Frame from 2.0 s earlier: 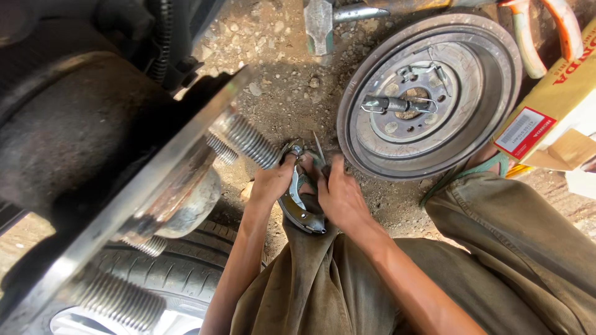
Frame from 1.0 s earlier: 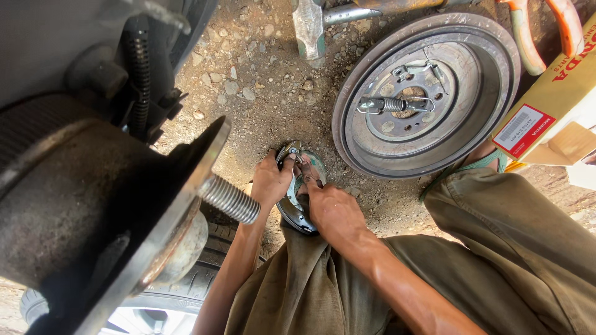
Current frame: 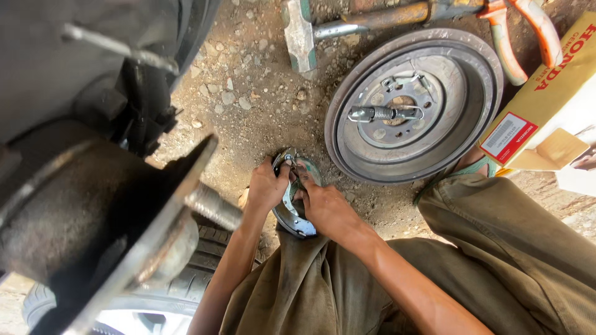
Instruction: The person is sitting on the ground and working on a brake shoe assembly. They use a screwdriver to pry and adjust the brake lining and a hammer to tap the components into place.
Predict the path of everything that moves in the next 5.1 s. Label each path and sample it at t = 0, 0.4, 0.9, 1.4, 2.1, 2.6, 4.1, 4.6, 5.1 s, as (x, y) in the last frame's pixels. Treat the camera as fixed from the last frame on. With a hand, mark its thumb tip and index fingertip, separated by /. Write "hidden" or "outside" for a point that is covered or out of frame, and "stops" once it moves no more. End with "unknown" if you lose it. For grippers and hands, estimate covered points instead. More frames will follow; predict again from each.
curved brake shoe with silver lever: (287, 200) (287, 201) (292, 242) (312, 234) outside outside (355, 301) outside (277, 220)
screwdriver with dark red handle: (299, 179) (308, 179) (368, 178) (372, 144) (485, 265) (411, 273) hidden (354, 285) (331, 188)
left hand: (293, 166)/(285, 170) (289, 165)/(279, 171) (320, 223)/(303, 194) (328, 200)/(306, 168) (411, 323)/(371, 288) (355, 321)/(327, 297) outside (296, 306)/(300, 282) (288, 204)/(266, 183)
right hand: (301, 193)/(299, 179) (302, 193)/(303, 175) (336, 204)/(334, 185) (348, 209)/(344, 172) (441, 318)/(435, 274) (375, 310)/(365, 268) (413, 260)/(399, 241) (348, 311)/(331, 254) (353, 217)/(350, 176)

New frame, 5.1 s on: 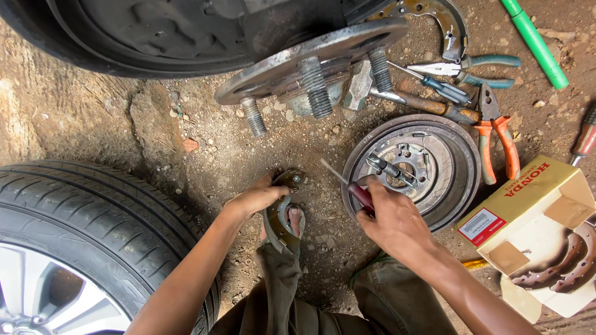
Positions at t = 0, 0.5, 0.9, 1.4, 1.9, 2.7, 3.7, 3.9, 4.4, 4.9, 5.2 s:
curved brake shoe with silver lever: (277, 214) (270, 220) (263, 220) (267, 226) (275, 229) (279, 230) (280, 231) (280, 228) (265, 233) (274, 213) (276, 234)
screwdriver with dark red handle: (352, 187) (325, 209) (319, 208) (320, 218) (313, 223) (326, 218) (323, 207) (327, 208) (288, 209) (295, 202) (320, 213)
left hand: (301, 196)/(278, 180) (276, 201)/(274, 198) (280, 198)/(272, 199) (295, 200)/(277, 196) (308, 198)/(286, 192) (301, 201)/(280, 195) (302, 199)/(286, 196) (308, 203)/(287, 195) (282, 212)/(277, 207) (287, 200)/(267, 181) (293, 205)/(270, 196)
right hand: (365, 217)/(370, 184) (339, 225)/(338, 210) (331, 228)/(329, 210) (330, 235)/(324, 218) (321, 238)/(319, 229) (328, 239)/(323, 222) (331, 224)/(321, 209) (335, 224)/(332, 209) (297, 219)/(302, 219) (302, 212)/(305, 213) (309, 227)/(322, 220)

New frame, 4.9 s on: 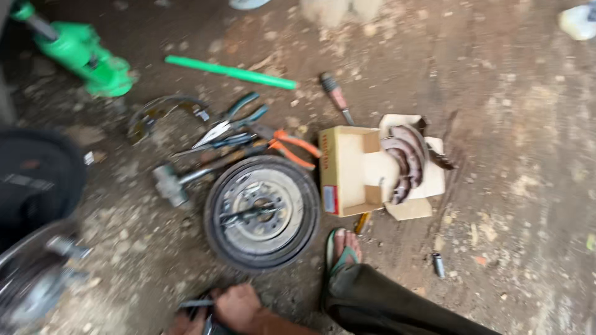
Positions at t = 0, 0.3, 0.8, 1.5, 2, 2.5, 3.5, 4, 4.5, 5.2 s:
curved brake shoe with silver lever: (207, 321) outside outside outside outside outside outside outside (200, 332) (191, 330)
screwdriver with dark red handle: (205, 302) (222, 297) (228, 319) (224, 317) (216, 314) (216, 309) (227, 308) (203, 291) (195, 285) (215, 294)
left hand: (207, 301)/(181, 301) (202, 307)/(184, 316) (205, 307)/(187, 308) (200, 306)/(184, 307) (201, 304)/(199, 318) (210, 315)/(205, 313) (205, 304)/(196, 305) (202, 304)/(199, 314) (193, 299)/(193, 305) (191, 300)/(188, 304)
right hand: (216, 304)/(221, 302) (219, 317)/(230, 298) (241, 319)/(242, 320) (244, 324)/(228, 312) (247, 322)/(214, 302) (230, 321)/(220, 310) (224, 314)/(229, 313) (220, 298)/(219, 298) (208, 291)/(207, 283) (232, 302)/(225, 295)

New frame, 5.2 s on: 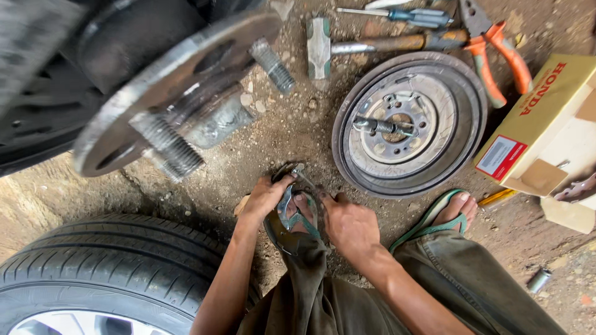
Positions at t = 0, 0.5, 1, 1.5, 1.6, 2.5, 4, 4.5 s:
curved brake shoe with silver lever: (281, 209) (278, 206) (276, 211) (277, 211) (276, 213) (278, 206) (315, 210) (321, 216)
screwdriver with dark red handle: (319, 193) (318, 184) (318, 184) (317, 182) (318, 183) (316, 185) (389, 220) (398, 224)
left hand: (292, 185)/(283, 185) (295, 175)/(277, 175) (296, 178)/(285, 179) (297, 181)/(286, 177) (294, 178)/(284, 179) (297, 175)/(285, 179) (342, 216)/(315, 199) (343, 219)/(312, 166)
right hand: (334, 210)/(326, 198) (324, 199)/(325, 188) (336, 203)/(322, 193) (336, 201)/(320, 187) (334, 199)/(318, 184) (323, 197)/(313, 183) (343, 213)/(349, 196) (353, 219)/(356, 223)

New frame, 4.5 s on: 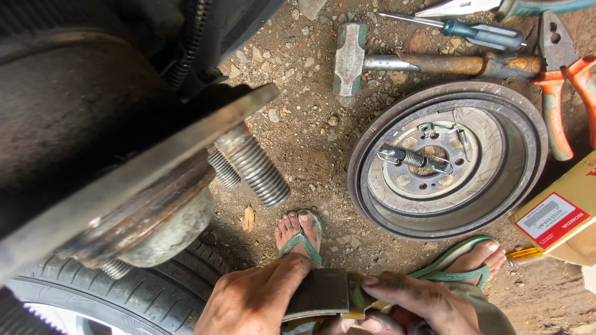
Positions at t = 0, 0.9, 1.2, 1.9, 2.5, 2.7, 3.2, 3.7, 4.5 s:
curved brake shoe with silver lever: (321, 296) (346, 321) (330, 297) (279, 244) (266, 237) (266, 234) (266, 235) (295, 224) (306, 218)
screwdriver with dark red handle: (421, 328) (438, 329) (443, 329) (347, 238) (334, 232) (329, 228) (385, 244) (418, 301) (364, 257)
left hand: (348, 317)/(319, 226) (313, 307)/(297, 315) (343, 323)/(318, 289) (304, 203)/(300, 205) (300, 202)/(282, 220) (302, 207)/(279, 208) (299, 240)/(283, 194) (305, 229)/(315, 177) (305, 243)/(305, 213)
right hand: (361, 305)/(365, 307) outside/(394, 298) (379, 313)/(383, 273) (362, 263)/(350, 236) (338, 246)/(337, 234) (338, 246)/(334, 235) (392, 285)/(389, 259) (421, 331)/(427, 299) (374, 304)/(371, 277)

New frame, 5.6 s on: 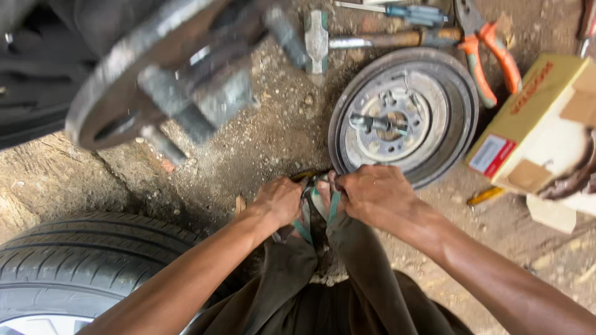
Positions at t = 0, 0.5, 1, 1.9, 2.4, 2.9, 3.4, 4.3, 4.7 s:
curved brake shoe with silver lever: (298, 191) (296, 183) (293, 181) (299, 183) (284, 192) (283, 198) (283, 204) stops
screwdriver with dark red handle: (337, 183) (324, 169) (311, 169) (324, 176) (306, 183) (307, 164) (308, 144) (296, 188) (304, 215)
small sledgehammer with rusty handle: (372, 42) (372, 42) (372, 42) (372, 42) (372, 42) (372, 42) (368, 36) (446, 44) (426, 195)
left hand: (300, 213)/(294, 202) (295, 204)/(288, 197) (298, 200)/(291, 200) (300, 203)/(296, 199) (292, 199)/(293, 192) (327, 194)/(332, 176) (313, 162)/(313, 152) (310, 195)/(316, 182) (306, 220)/(316, 199)
right hand: (344, 199)/(347, 198) (335, 174)/(339, 175) (330, 175)/(339, 179) (345, 196)/(342, 186) (323, 195)/(326, 196) (311, 179)/(310, 149) (363, 57)/(358, 37) outside/(439, 25) (412, 192)/(432, 208)

